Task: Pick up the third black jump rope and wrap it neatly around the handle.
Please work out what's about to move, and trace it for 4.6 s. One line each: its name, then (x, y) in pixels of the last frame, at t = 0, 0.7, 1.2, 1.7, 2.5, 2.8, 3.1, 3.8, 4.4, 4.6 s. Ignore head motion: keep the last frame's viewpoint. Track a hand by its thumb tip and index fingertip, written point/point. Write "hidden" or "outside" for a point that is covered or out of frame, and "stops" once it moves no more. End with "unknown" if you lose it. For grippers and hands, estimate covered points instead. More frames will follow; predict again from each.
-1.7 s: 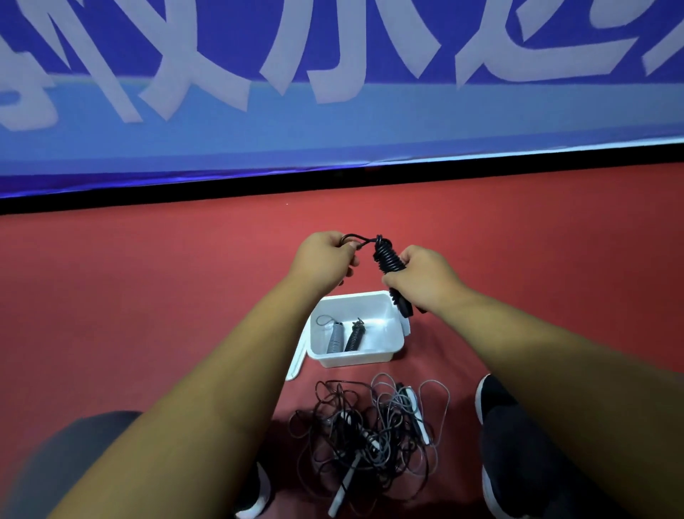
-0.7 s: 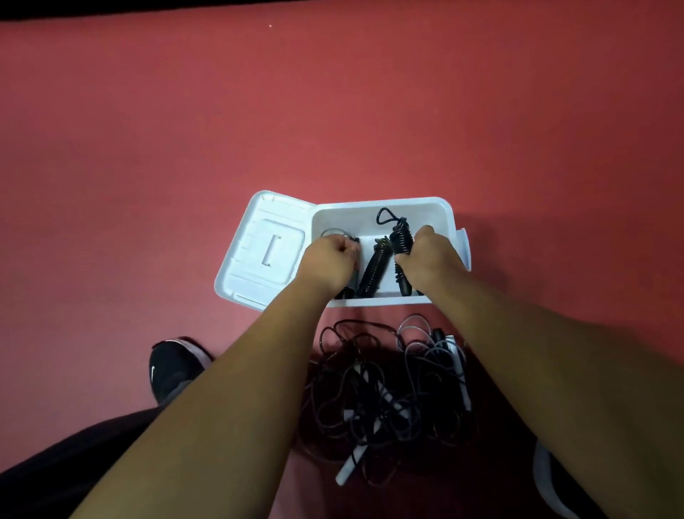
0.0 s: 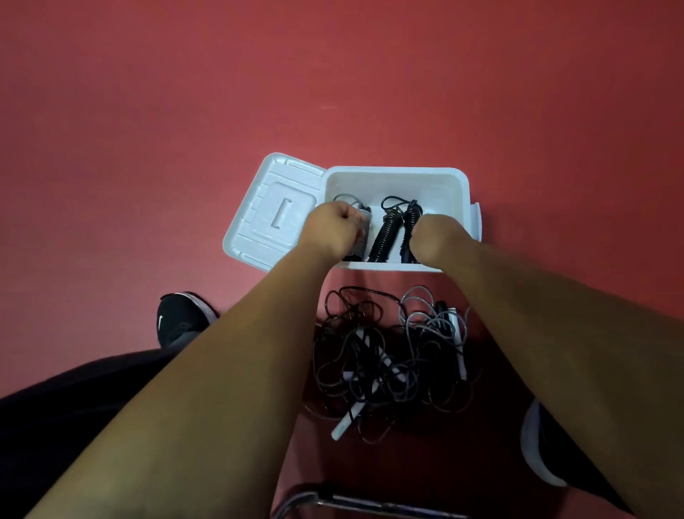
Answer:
black jump rope: (369, 345) (367, 335) (366, 294) hidden (606, 85) (610, 78) (591, 101) (565, 156) (587, 177) (585, 215)
left hand: (352, 218)/(363, 226) (357, 300)/(347, 306) (391, 229)/(409, 210) unknown
right hand: (423, 239)/(422, 248) (419, 294)/(418, 308) (406, 302)/(393, 216) unknown

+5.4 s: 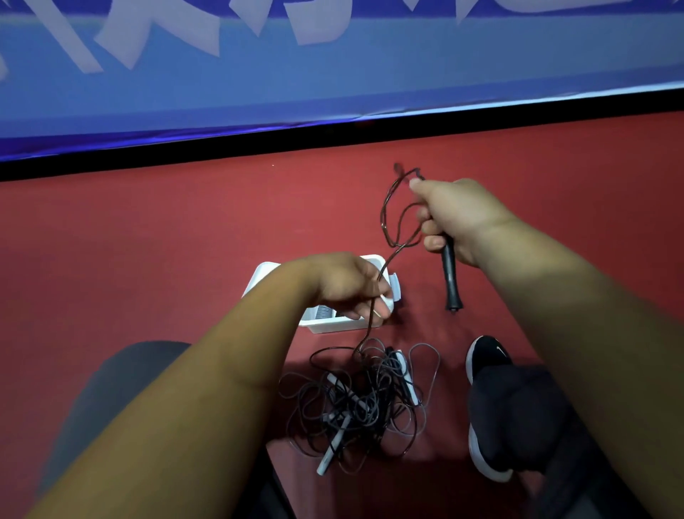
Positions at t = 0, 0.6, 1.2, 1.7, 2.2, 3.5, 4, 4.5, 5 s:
black jump rope: (440, 246) (434, 264) (430, 267) (446, 237) (418, 276) (423, 261) (447, 255) (428, 280) (416, 248)
left hand: (383, 287)/(387, 299) (349, 216)/(355, 221) (309, 205)/(318, 209) (388, 291)/(394, 305) (342, 216)/(354, 220) (355, 278)/(381, 268) (384, 272)/(394, 287) (319, 199)/(331, 196) (349, 257)/(367, 245)
right hand: (412, 188)/(409, 201) (395, 234)/(393, 228) (381, 232)/(381, 241) (436, 176)/(427, 187) (386, 250)/(378, 253) (383, 216)/(379, 224) (411, 211)/(412, 225) (378, 270)/(374, 277) (381, 204)/(368, 212)

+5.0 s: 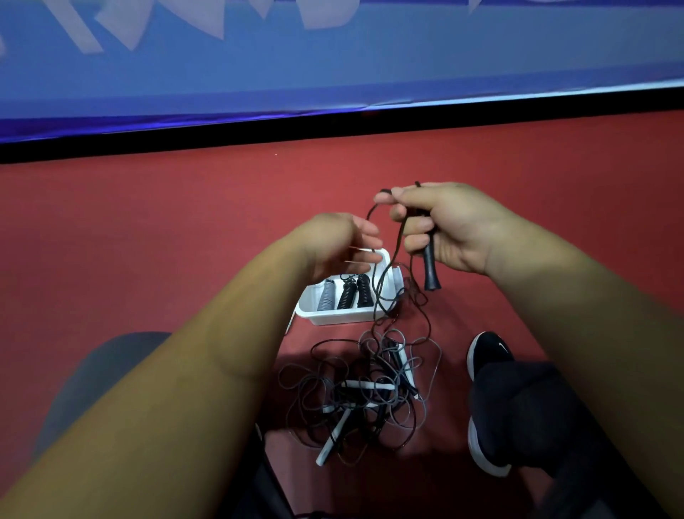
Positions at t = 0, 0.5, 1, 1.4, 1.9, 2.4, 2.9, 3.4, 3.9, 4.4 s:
black jump rope: (426, 241) (443, 232) (424, 276) (424, 257) (445, 228) (403, 266) (390, 258) (386, 236) (390, 219) (391, 201)
left hand: (356, 248)/(375, 236) (388, 257)/(394, 273) (334, 190)/(345, 189) (337, 225)/(356, 213) (383, 290)/(387, 295) (385, 236)/(380, 236) (377, 228)/(369, 233) (357, 235)/(374, 222) (354, 212)/(362, 213) (360, 192)/(367, 195)
right hand: (392, 195)/(378, 202) (423, 187)/(417, 186) (381, 255)/(368, 266) (373, 213)/(363, 221) (428, 168)/(419, 177) (397, 236)/(388, 241) (368, 247)/(375, 243) (369, 245)/(380, 244) (395, 234)/(402, 243) (385, 214)/(395, 230)

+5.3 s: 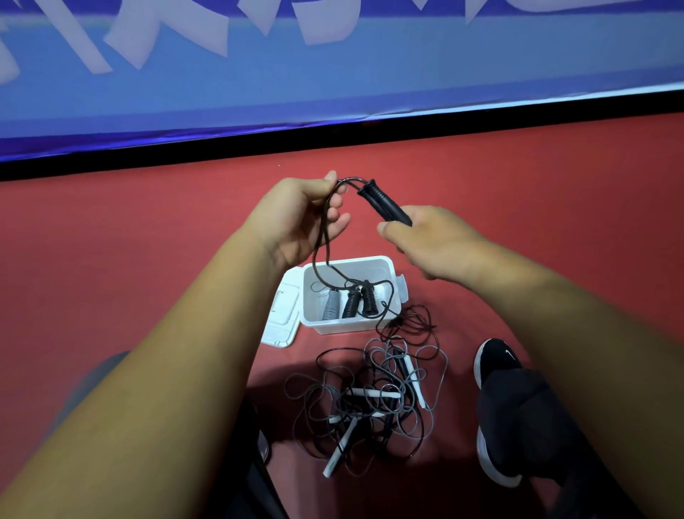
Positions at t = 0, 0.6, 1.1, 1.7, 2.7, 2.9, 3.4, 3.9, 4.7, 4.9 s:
black jump rope: (388, 208) (381, 223) (378, 220) (376, 215) (377, 212) (377, 211) (389, 203) (443, 165) (366, 247) (369, 276)
left hand: (340, 180)/(347, 191) (342, 201)/(343, 200) (326, 214)/(346, 209) (355, 198)/(361, 196) (349, 189)/(353, 191) (347, 183)/(353, 184) (338, 205)/(351, 210) (390, 260)/(406, 272) (319, 169)/(362, 206) (365, 214)/(384, 237)
right hand: (380, 225)/(396, 242) (372, 241)/(399, 255) (361, 224)/(393, 251) (361, 202)/(363, 236) (357, 232)/(355, 224) (354, 227)/(358, 233) (363, 206)/(371, 223) (418, 159)/(403, 175) (365, 276)/(370, 276) (375, 306)/(375, 302)

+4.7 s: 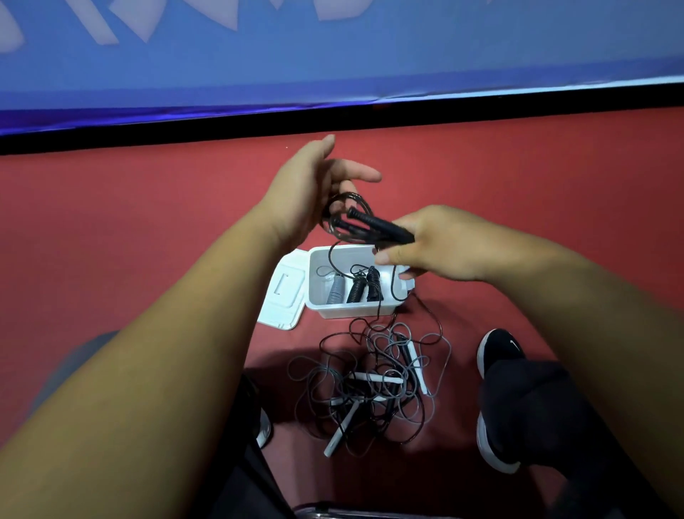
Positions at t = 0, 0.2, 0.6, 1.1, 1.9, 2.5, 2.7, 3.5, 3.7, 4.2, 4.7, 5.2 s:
black jump rope: (379, 228) (381, 258) (402, 243) (403, 210) (407, 194) (402, 187) (416, 172) (406, 192) (397, 201) (384, 207) (382, 213) (379, 211)
left hand: (335, 144)/(377, 185) (381, 193)/(398, 218) (373, 253)/(373, 233) (369, 268)/(379, 258) (381, 189)/(387, 217) (349, 203)/(343, 224) (346, 159)/(344, 174) (349, 206)/(362, 213) (377, 168)/(379, 206) (377, 180)/(373, 196) (374, 186)/(378, 178) (363, 183)/(361, 183)
right hand: (377, 257)/(382, 258) (386, 288)/(386, 285) (412, 264)/(418, 265) (399, 224)/(398, 227) (397, 211)/(398, 222) (388, 206)/(392, 203) (398, 192)/(400, 195) (396, 206)/(396, 212) (387, 212)/(390, 217) (362, 225)/(368, 234) (356, 237)/(366, 242) (366, 236)/(361, 233)

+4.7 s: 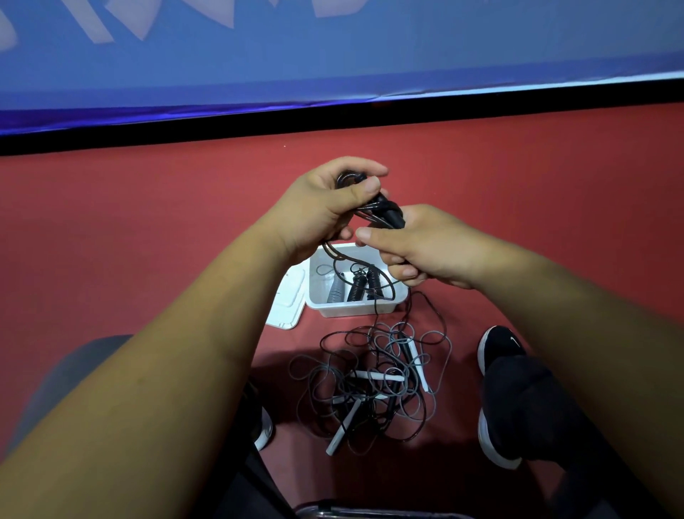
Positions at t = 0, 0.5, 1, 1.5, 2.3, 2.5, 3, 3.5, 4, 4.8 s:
black jump rope: (384, 211) (380, 209) (403, 193) (394, 192) (400, 191) (397, 199) (375, 205) (365, 267) (376, 270) (376, 222)
left hand: (376, 184)/(380, 176) (365, 181)/(362, 182) (377, 202)/(382, 228) (374, 216)/(370, 239) (355, 246)/(364, 257) (355, 247)/(363, 259) (347, 257)/(347, 272) (371, 236)/(374, 237) (370, 239)/(383, 234) (340, 257)/(326, 262)
right hand: (358, 235)/(368, 240) (368, 234)/(362, 231) (401, 217)/(394, 214) (384, 187)/(382, 207) (394, 195)/(385, 197) (392, 200)/(390, 196) (366, 211)/(370, 220) (380, 296)/(375, 288) (380, 292)/(379, 285) (370, 192)/(367, 229)

